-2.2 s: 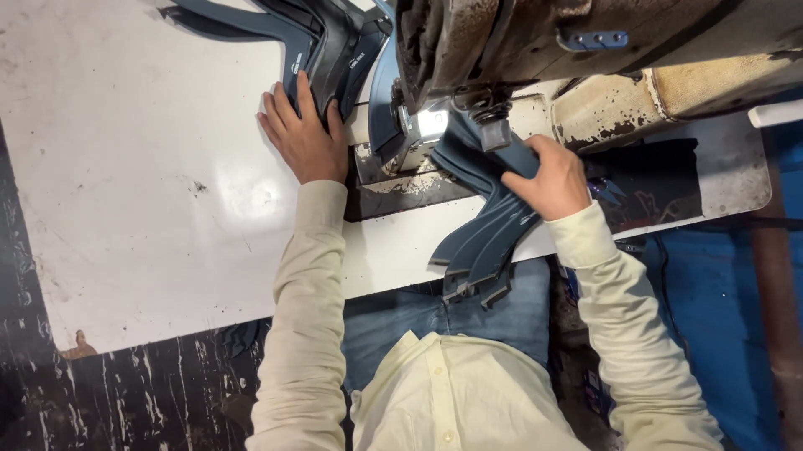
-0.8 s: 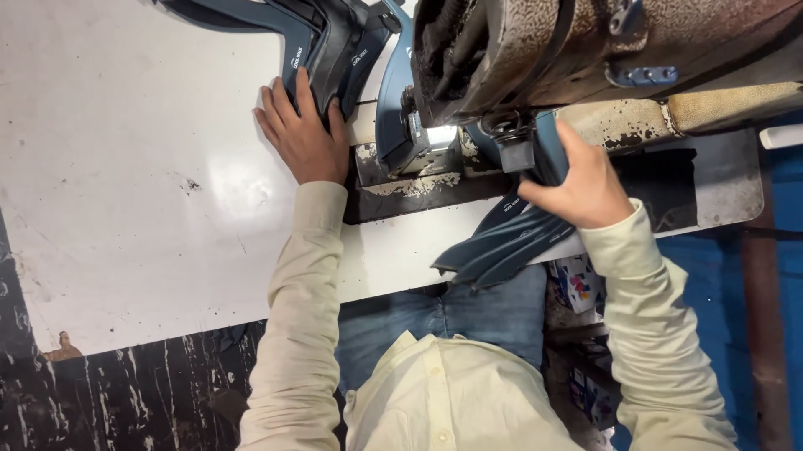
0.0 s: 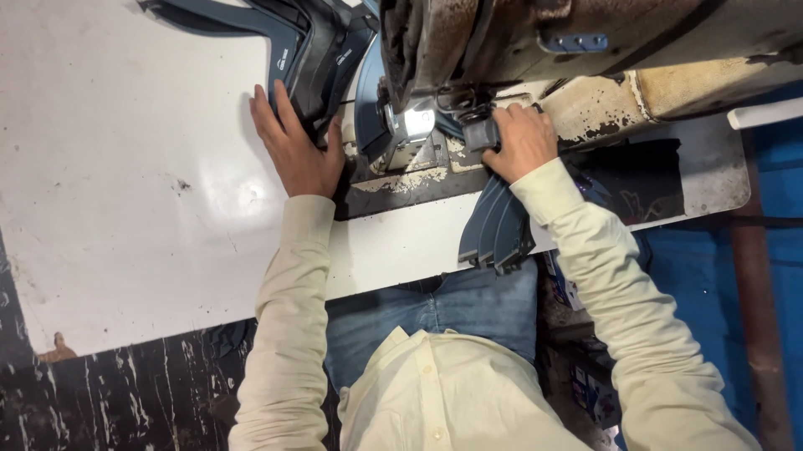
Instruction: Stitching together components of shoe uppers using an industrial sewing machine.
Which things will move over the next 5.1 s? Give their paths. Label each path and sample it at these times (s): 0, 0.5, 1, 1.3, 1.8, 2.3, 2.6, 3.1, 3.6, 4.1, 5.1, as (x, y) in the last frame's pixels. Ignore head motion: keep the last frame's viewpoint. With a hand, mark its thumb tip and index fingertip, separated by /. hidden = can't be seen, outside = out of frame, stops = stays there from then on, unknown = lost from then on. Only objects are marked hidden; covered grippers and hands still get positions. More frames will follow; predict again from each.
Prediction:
stack of blue shoe upper pieces: (499, 200) (540, 105) stops
blue V-shaped shoe upper piece: hidden (535, 169) (434, 220) (427, 185) (429, 173) (422, 175) (407, 156) (402, 126) (368, 61) (349, 69) (362, 109)
left hand: (333, 122)/(277, 85) (392, 235)/(360, 202) (416, 200)/(391, 160) (407, 159)/(388, 122) (401, 129)/(384, 94) (418, 190)/(389, 140) (401, 166)/(380, 115) (388, 108)/(374, 58) (394, 93)/(400, 72) (396, 102)/(394, 81) (400, 107)/(407, 63)
right hand: (489, 155)/(501, 119) (507, 178)/(534, 142) (450, 193)/(443, 172) (432, 151)/(429, 127) (427, 127)/(423, 111) (429, 130)/(426, 120) (428, 130)/(423, 119) (430, 124)/(429, 114) (451, 133)/(451, 125) (728, 117)/(724, 101) (756, 144)/(765, 121)

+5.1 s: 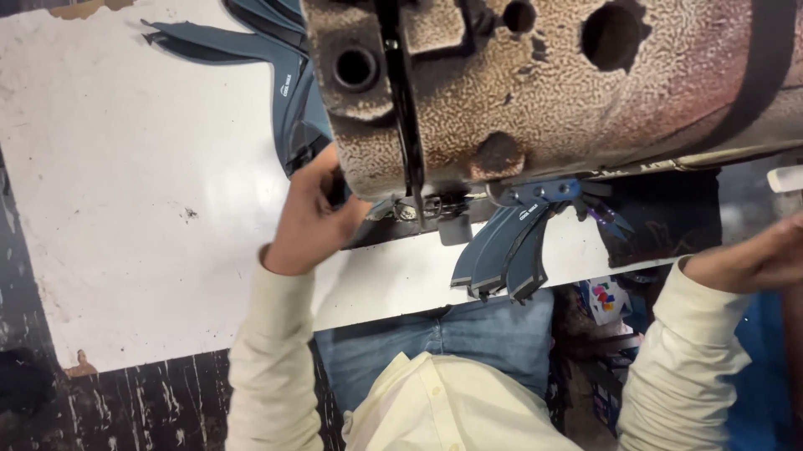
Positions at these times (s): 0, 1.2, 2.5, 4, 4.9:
blue V-shaped shoe upper piece: (336, 185) (375, 204) (362, 152) hidden hidden
blue V-shaped shoe upper piece: hidden hidden (416, 263) (375, 220) (328, 120)
left hand: (375, 186)/(383, 140) (402, 257)/(357, 212) (385, 250)/(361, 205) (365, 217)/(347, 161) (369, 177)/(370, 147)
right hand: (792, 224)/outside (401, 206)/(403, 193) (426, 248)/(429, 209) (401, 209)/(402, 196) (446, 209)/(448, 190)

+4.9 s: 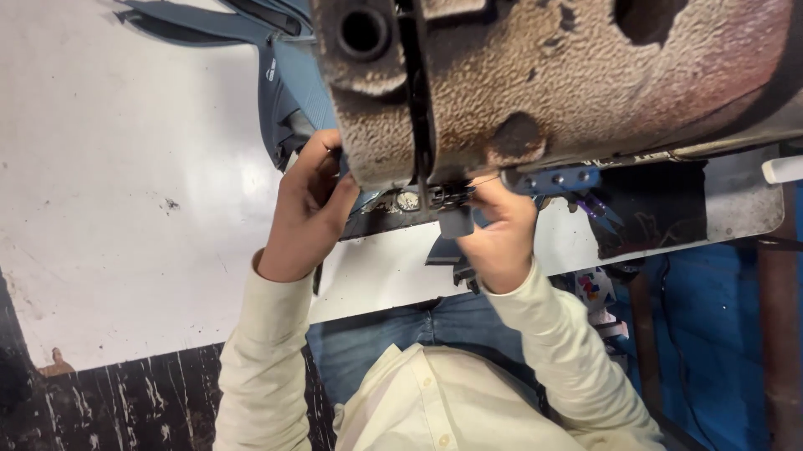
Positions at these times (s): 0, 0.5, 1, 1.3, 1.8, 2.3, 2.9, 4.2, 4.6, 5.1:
blue V-shaped shoe upper piece: (320, 110) (310, 142) (314, 134) (322, 111) (314, 100) (346, 201) (359, 213) (321, 142) (321, 142) hidden
blue V-shaped shoe upper piece: hidden hidden hidden hidden hidden hidden hidden (402, 257) (405, 246) (390, 247)
left hand: (364, 171)/(365, 139) (363, 178)/(359, 154) (363, 180)/(360, 152) (373, 189)/(374, 147) (359, 169)/(357, 144) (370, 199)/(358, 169) (404, 275)/(354, 229) (372, 244)/(353, 198) (362, 200)/(349, 159) (381, 259)/(348, 207)
right hand: (444, 204)/(446, 185) (776, 240)/(798, 208) (774, 212)/(794, 183) (770, 211)/outside (565, 257)/(583, 215) (399, 204)/(396, 184) (395, 203)/(389, 184) (410, 239)/(412, 200) (396, 205)/(393, 183) (394, 205)/(397, 193)

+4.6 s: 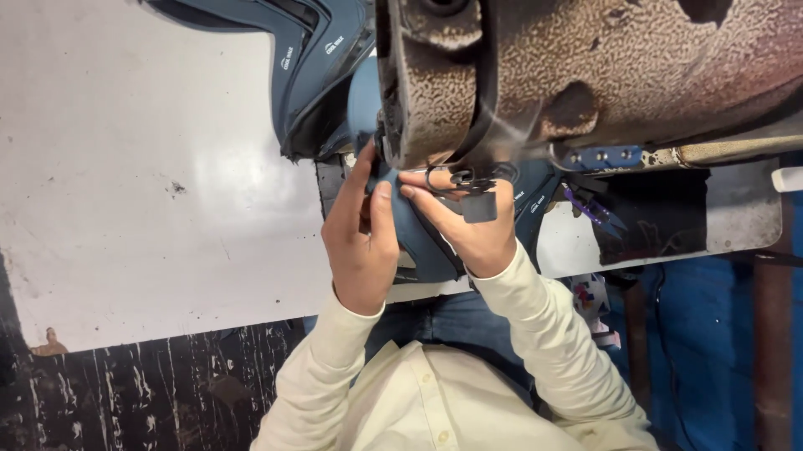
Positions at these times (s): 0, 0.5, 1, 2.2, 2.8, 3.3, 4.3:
blue V-shaped shoe upper piece: (420, 236) (408, 234) (397, 201) (332, 102) (354, 90) (342, 122) (385, 172)
left hand: (381, 187)/(371, 145) (395, 248)/(367, 194) (377, 194)/(364, 133) (372, 148)/(372, 123) (382, 166)/(388, 129) (380, 159)/(377, 151) (403, 256)/(365, 209)
right hand: (414, 194)/(413, 172) (411, 194)/(415, 183) (413, 193)/(417, 181) (796, 223)/(799, 199) (778, 220)/outside (508, 231)/(512, 201) (414, 197)/(414, 178)

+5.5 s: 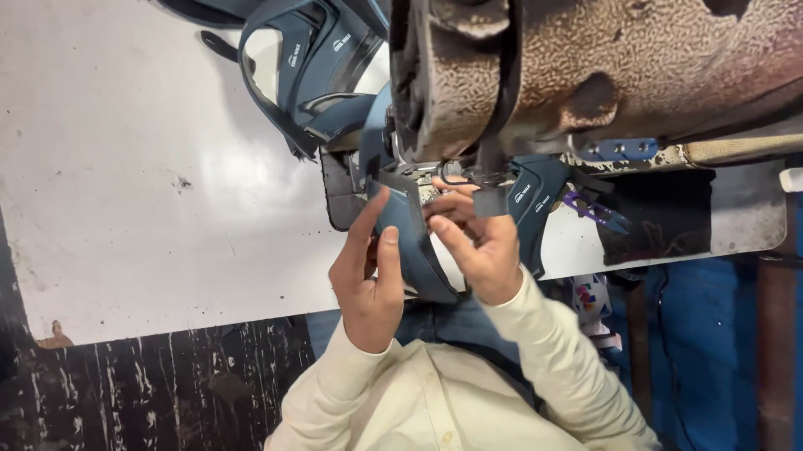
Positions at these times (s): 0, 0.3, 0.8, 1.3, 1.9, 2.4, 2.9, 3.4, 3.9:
blue V-shaped shoe upper piece: (417, 248) (416, 241) (409, 234) (390, 202) (356, 107) (342, 122) (351, 123) (352, 97) (378, 179)
left hand: (390, 234)/(375, 195) (386, 208)/(375, 168) (404, 240)/(366, 180) (379, 199)/(362, 138) (380, 153)/(371, 108) (373, 163)/(376, 138) (389, 181)/(388, 141) (375, 164)/(375, 145) (382, 183)/(376, 161)
right hand: (432, 232)/(438, 198) (420, 200)/(417, 178) (416, 195)/(417, 180) (415, 192)/(416, 178) (446, 192)/(450, 177) (788, 249)/(802, 225) (771, 226)/(800, 205) (622, 242)/(624, 217) (409, 198)/(408, 175)

